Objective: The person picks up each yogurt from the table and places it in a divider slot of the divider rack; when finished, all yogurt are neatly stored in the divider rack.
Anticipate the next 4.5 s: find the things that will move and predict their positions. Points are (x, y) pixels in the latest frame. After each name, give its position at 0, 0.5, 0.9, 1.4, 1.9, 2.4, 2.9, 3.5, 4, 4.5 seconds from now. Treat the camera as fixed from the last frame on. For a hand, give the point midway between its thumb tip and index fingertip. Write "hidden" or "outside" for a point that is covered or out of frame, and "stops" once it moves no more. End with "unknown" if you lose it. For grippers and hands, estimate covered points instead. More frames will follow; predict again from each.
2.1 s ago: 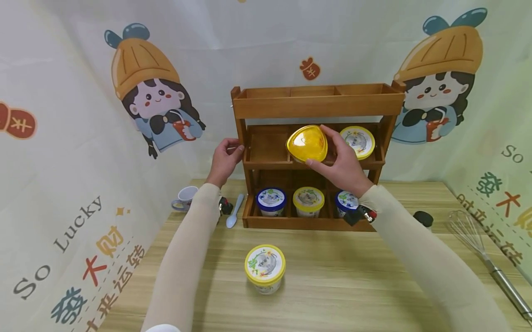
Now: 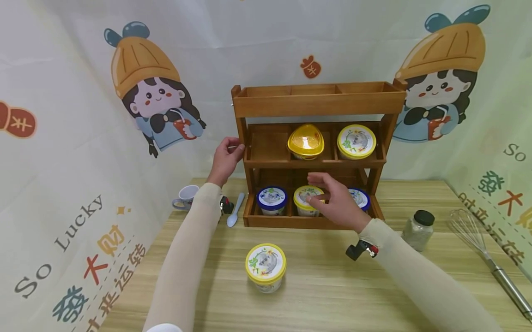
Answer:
round yogurt cup with yellow-rimmed lid: (266, 267) (266, 267) (266, 267) (266, 267) (266, 267) (266, 265) (272, 250) (276, 229) (274, 204) (276, 176)
right hand: (298, 186) (285, 209) (277, 224) (267, 240) (263, 255) (263, 252) (269, 238) (275, 220) (272, 197) (276, 172)

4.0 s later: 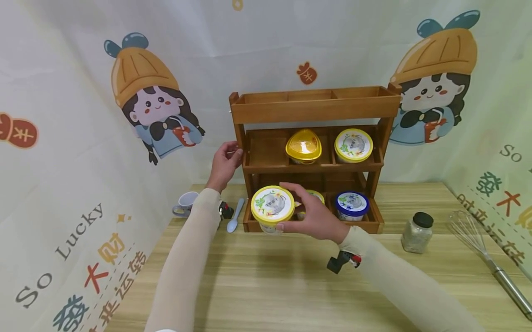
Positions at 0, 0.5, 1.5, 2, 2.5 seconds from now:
round yogurt cup with yellow-rimmed lid: (273, 208) (275, 180) (260, 148) (253, 145) (257, 150)
right hand: (271, 201) (274, 176) (259, 149) (252, 146) (256, 152)

